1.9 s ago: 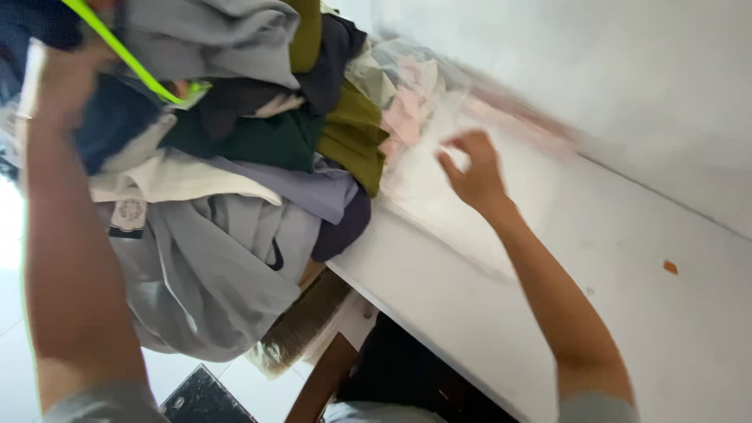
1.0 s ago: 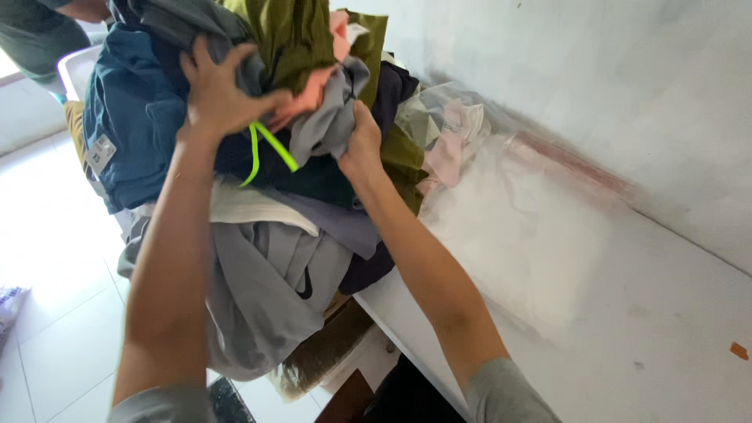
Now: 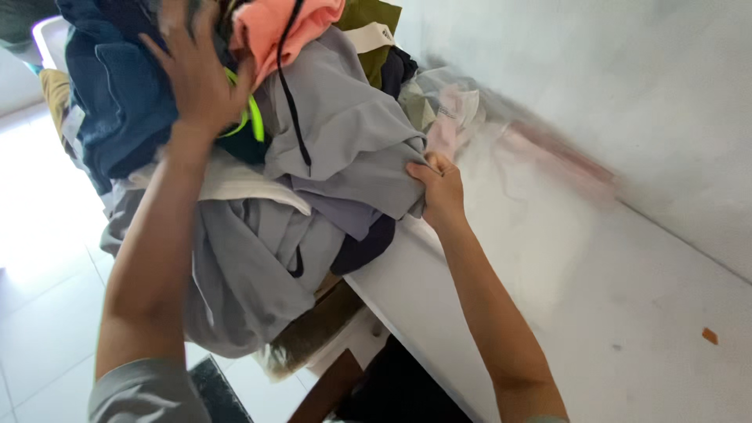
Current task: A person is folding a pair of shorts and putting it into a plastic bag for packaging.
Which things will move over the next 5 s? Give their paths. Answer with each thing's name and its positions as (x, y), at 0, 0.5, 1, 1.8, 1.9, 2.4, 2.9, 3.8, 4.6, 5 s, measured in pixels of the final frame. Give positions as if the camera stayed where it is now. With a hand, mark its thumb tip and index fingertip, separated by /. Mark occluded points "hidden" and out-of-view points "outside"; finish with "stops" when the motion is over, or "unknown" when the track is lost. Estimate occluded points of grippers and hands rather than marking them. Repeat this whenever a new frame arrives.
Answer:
gray shorts: (343, 129) (361, 167) (386, 206) (516, 368) (531, 378) (645, 373) (610, 358) (642, 387) (628, 365) (607, 357)
left hand: (251, 58)/(215, 5) (285, 134)/(283, 82) (327, 157)/(332, 156) (496, 315)/(493, 263) (505, 347)/(493, 283) (592, 252)/(603, 211) (567, 366)/(530, 359) (571, 304)/(539, 272) (541, 279)/(526, 257) (532, 287)/(527, 272)
right hand: (409, 168)/(440, 176) (419, 187)/(409, 191) (473, 282)/(452, 274) (613, 394)/(610, 377) (632, 410)/(634, 392) outside (637, 375)/(652, 364) outside (746, 386)/outside outside

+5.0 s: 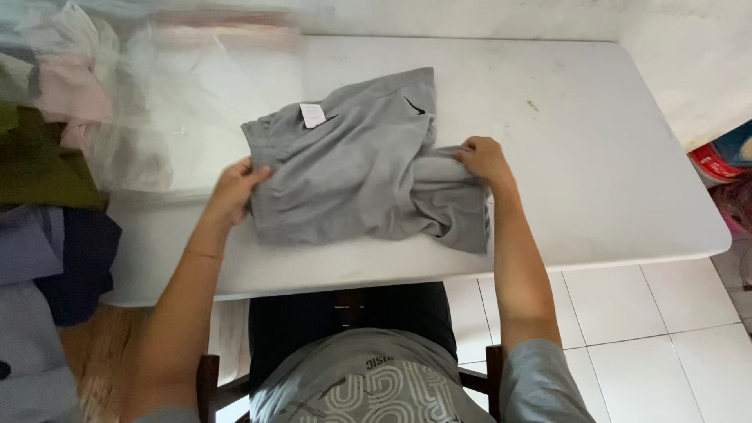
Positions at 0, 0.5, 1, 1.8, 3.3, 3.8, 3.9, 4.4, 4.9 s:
gray shorts: (358, 170) (359, 176) (358, 193) (368, 181) (350, 193) (358, 193) (361, 196) stops
left hand: (276, 166)/(271, 157) (293, 186)/(286, 186) (291, 183)/(287, 185) (271, 171)/(259, 145) (241, 144)/(224, 114) (233, 122)/(238, 129) (258, 143)/(249, 152) (261, 178)/(265, 179) (271, 178)/(257, 169)
right hand: (455, 153)/(460, 149) (421, 111)/(423, 103) (468, 147)/(490, 163) (489, 129)/(492, 121) (483, 113)/(487, 115) (473, 116)/(492, 106) (423, 128)/(443, 110) (420, 113)/(431, 101) (409, 195)/(448, 166)

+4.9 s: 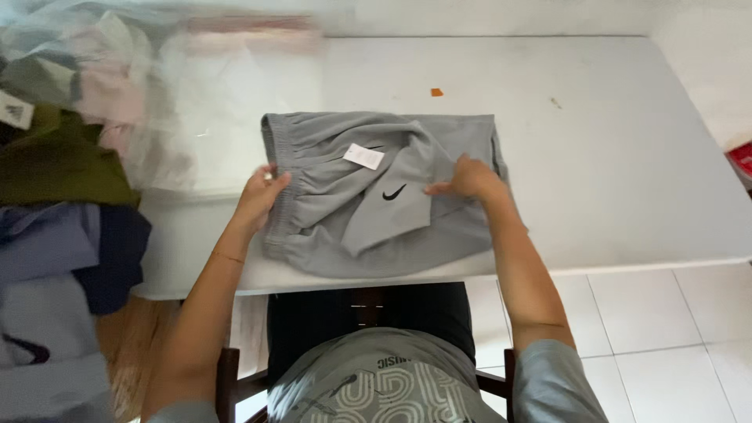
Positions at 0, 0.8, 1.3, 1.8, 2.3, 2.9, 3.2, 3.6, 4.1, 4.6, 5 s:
gray shorts: (382, 192) (380, 187) (380, 68) (381, 162) (374, 165) (364, 187) (369, 185) (371, 181) (368, 175) (377, 175) (379, 167)
left hand: (289, 175)/(276, 166) (268, 136)/(246, 146) (219, 36)/(218, 22) (256, 231)/(277, 197) (268, 166)/(256, 165) (280, 109)/(259, 126) (255, 112)/(261, 99) (277, 113)/(267, 115) (255, 92)/(250, 100) (271, 145)/(267, 149) (268, 153)/(271, 163)
right hand: (425, 191)/(465, 163) (462, 134)/(497, 126) (554, 12)/(559, 4) (514, 190)/(497, 181) (365, 227)/(349, 220) (455, 114)/(464, 121) (477, 99)/(475, 101) (472, 119)/(481, 106) (468, 104)/(478, 97) (361, 209)/(364, 207) (483, 91)/(491, 83)

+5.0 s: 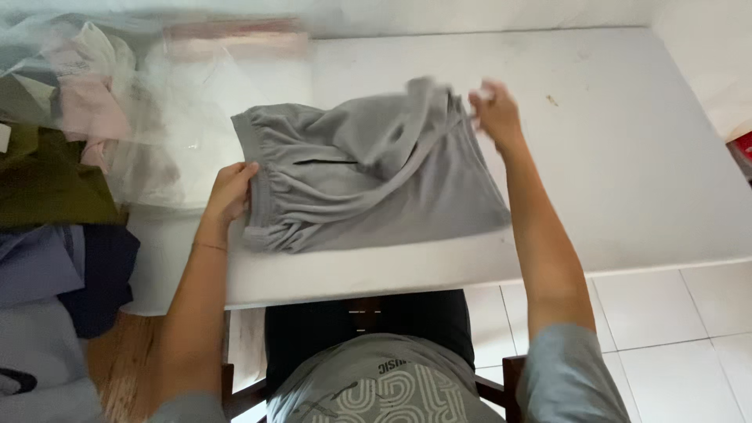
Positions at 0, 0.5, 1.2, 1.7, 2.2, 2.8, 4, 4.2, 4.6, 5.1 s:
left hand: (255, 164)/(258, 174) (260, 166)/(269, 172) (256, 166)/(257, 166) (239, 155)/(248, 154) (214, 159)/(227, 164) (250, 179)/(251, 188) (277, 221)/(261, 178) (254, 239)/(234, 157) (227, 206)/(232, 184) (234, 226)/(250, 218)
right hand: (473, 94)/(482, 85) (445, 126)/(453, 109) (455, 155)/(470, 133) (474, 88)/(465, 76) (497, 127)/(500, 134) (479, 151)/(485, 154) (424, 134)/(433, 117) stops

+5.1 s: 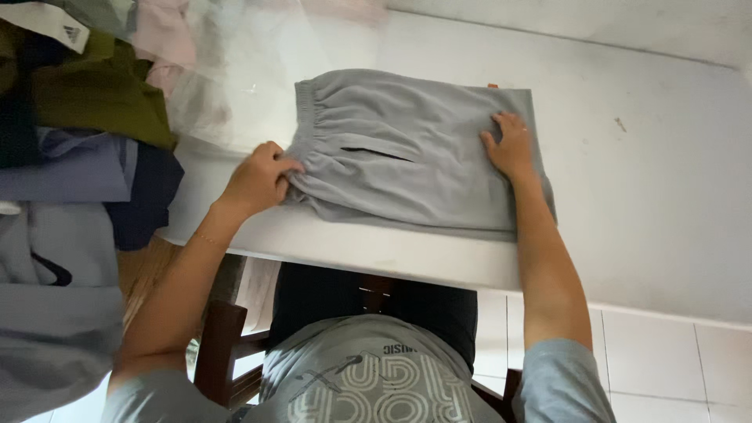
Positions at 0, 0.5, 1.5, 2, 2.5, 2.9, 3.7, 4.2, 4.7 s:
gray shorts: (417, 153) (414, 155) (416, 160) (405, 165) (405, 165) (402, 162) (404, 162) (398, 159) (423, 160)
left hand: (278, 177)/(294, 172) (327, 219)/(333, 194) (339, 233)/(339, 225) unknown
right hand: (484, 131)/(493, 117) (521, 182)/(549, 174) (519, 157)/(529, 153) (497, 133)/(506, 132) (496, 135)/(504, 134) (457, 116)/(467, 112) (460, 91)/(462, 82) (409, 97)/(416, 95) (485, 28)/(480, 20)

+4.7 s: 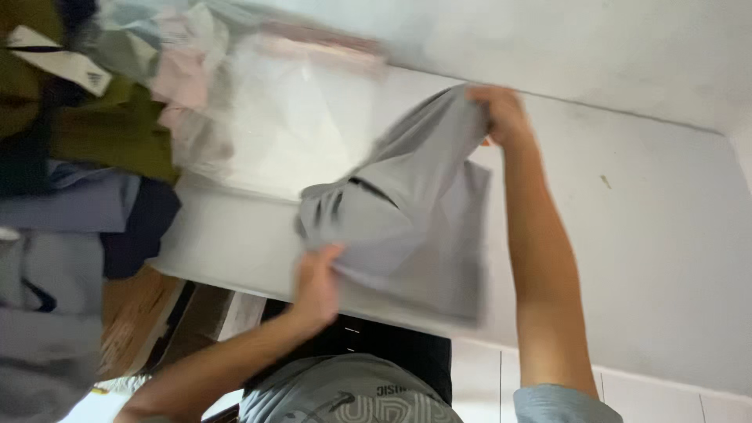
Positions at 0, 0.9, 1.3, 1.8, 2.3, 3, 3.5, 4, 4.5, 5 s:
gray shorts: (405, 217) (438, 162) (408, 211) (389, 208) stops
clear plastic bag: (170, 61) (170, 61) (170, 61) (170, 61) (177, 68) (333, 116) (362, 109) (380, 148) (380, 170) (381, 173)
left hand: (335, 261)/(344, 246) (320, 168)/(319, 180) (330, 207)/(321, 198) (325, 214)/(325, 199) (228, 112)/(219, 121) (238, 151)/(253, 161) (230, 136)/(238, 141) (298, 141)/(304, 146) (309, 157)/(294, 142) (308, 172)/(313, 145)
right hand: (471, 98)/(467, 91) (544, 221)/(538, 216) (494, 250)/(509, 263) (413, 224)/(421, 215) (348, 204)/(350, 193) (391, 173)/(355, 190) (435, 166)/(433, 157) (451, 179)/(451, 180) (444, 198)/(445, 208) (448, 192)/(453, 194)

